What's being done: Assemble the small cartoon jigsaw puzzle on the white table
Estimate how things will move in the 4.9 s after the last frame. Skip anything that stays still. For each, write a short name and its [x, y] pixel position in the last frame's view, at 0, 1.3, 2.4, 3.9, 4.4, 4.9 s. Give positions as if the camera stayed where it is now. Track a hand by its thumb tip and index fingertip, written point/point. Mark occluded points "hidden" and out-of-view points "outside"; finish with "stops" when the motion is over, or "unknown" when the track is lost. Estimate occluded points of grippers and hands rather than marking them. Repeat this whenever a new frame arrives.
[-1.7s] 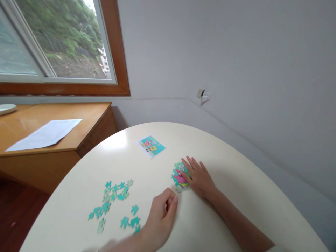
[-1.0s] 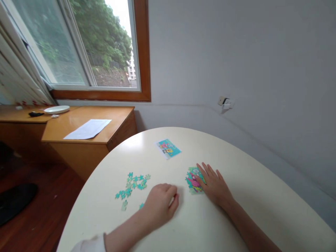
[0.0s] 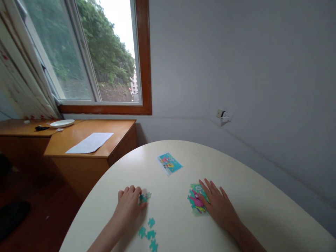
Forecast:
teal and green jigsaw piece: hidden [145, 194] [151, 191] [154, 194] [154, 196] [172, 222]
left hand: [141, 201]/[141, 195] [148, 196]/[148, 197] [153, 192]/[151, 187] [156, 193]/[155, 192] [157, 194]/[154, 193] [177, 220]/[171, 221]
right hand: [199, 195]/[200, 182] [200, 196]/[200, 183] [201, 196]/[200, 183] [197, 199]/[196, 185] [207, 187]/[202, 181] [175, 220]/[167, 214]

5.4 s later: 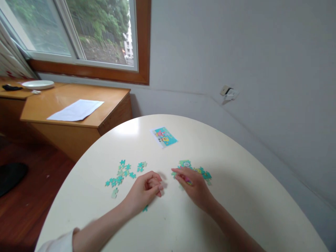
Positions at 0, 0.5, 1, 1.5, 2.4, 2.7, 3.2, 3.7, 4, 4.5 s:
teal and green jigsaw piece: [174, 174] [192, 161] [190, 161] [190, 161] [190, 162] [190, 162] [190, 162] [190, 162] hidden hidden
left hand: [168, 186]/[162, 183] [164, 184]/[162, 189] [164, 184]/[162, 189] [162, 183]/[161, 189] [161, 180]/[159, 186] [160, 180]/[158, 186] [150, 172]/[151, 176] [135, 160]/[138, 157] [142, 166]/[143, 159] [144, 169]/[145, 165]
right hand: [177, 175]/[172, 171] [195, 159]/[191, 158] [193, 161]/[190, 160] [193, 161]/[191, 160] [200, 157]/[197, 148] [180, 170]/[180, 157] [180, 170]/[180, 158] [183, 166]/[186, 147] [175, 174]/[174, 160] [176, 173]/[175, 159]

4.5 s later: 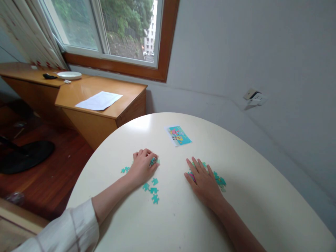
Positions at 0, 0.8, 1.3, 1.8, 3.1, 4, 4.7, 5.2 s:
pale green jigsaw piece: hidden hidden hidden hidden [159, 163] [161, 164] [182, 172] [209, 185]
left hand: [157, 163]/[158, 160] [155, 164]/[157, 162] [155, 163]/[157, 161] [154, 163]/[156, 162] [156, 164]/[157, 164] [159, 162]/[160, 164] [179, 168]/[178, 170] [205, 180]/[203, 181]
right hand: [188, 173]/[188, 160] [188, 170]/[189, 158] [202, 162]/[208, 144] [190, 170]/[192, 157] [190, 169]/[192, 157] [190, 170]/[192, 158] [195, 176]/[187, 168] [207, 186]/[205, 182]

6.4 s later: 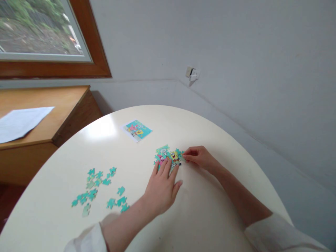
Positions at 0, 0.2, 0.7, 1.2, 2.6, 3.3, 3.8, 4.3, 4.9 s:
right hand: [181, 157]/[183, 158] [181, 158]/[184, 159] [180, 160]/[185, 160] [181, 161]/[185, 161] [181, 160]/[185, 162] [187, 154]/[186, 145] [186, 158]/[181, 144] [188, 159]/[180, 148] [176, 159]/[172, 147]

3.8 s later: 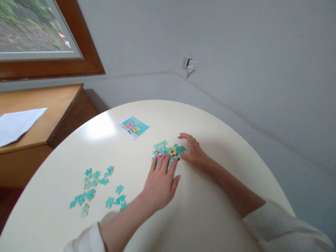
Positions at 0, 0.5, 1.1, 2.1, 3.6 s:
left hand: [178, 176]/[177, 161] [178, 176]/[177, 161] [178, 176]/[177, 161] [173, 170]/[173, 163] [171, 170]/[173, 162]
right hand: [184, 153]/[179, 138] [187, 153]/[179, 142] [174, 154]/[170, 142] [179, 154]/[172, 154] [175, 155]/[171, 154]

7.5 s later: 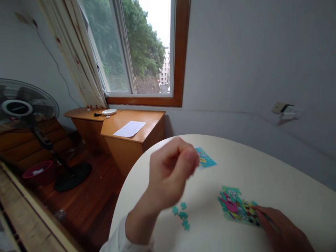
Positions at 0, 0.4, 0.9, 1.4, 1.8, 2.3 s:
left hand: [192, 160]/[195, 173] [165, 157]/[166, 159] [164, 181]/[163, 174] [172, 175]/[172, 169] [170, 174]/[171, 171] [171, 173]/[175, 170]
right hand: [259, 216]/[255, 210] [258, 214]/[253, 210] [259, 215]/[254, 210] [258, 215]/[254, 211] [263, 211]/[256, 210] [265, 209]/[256, 209]

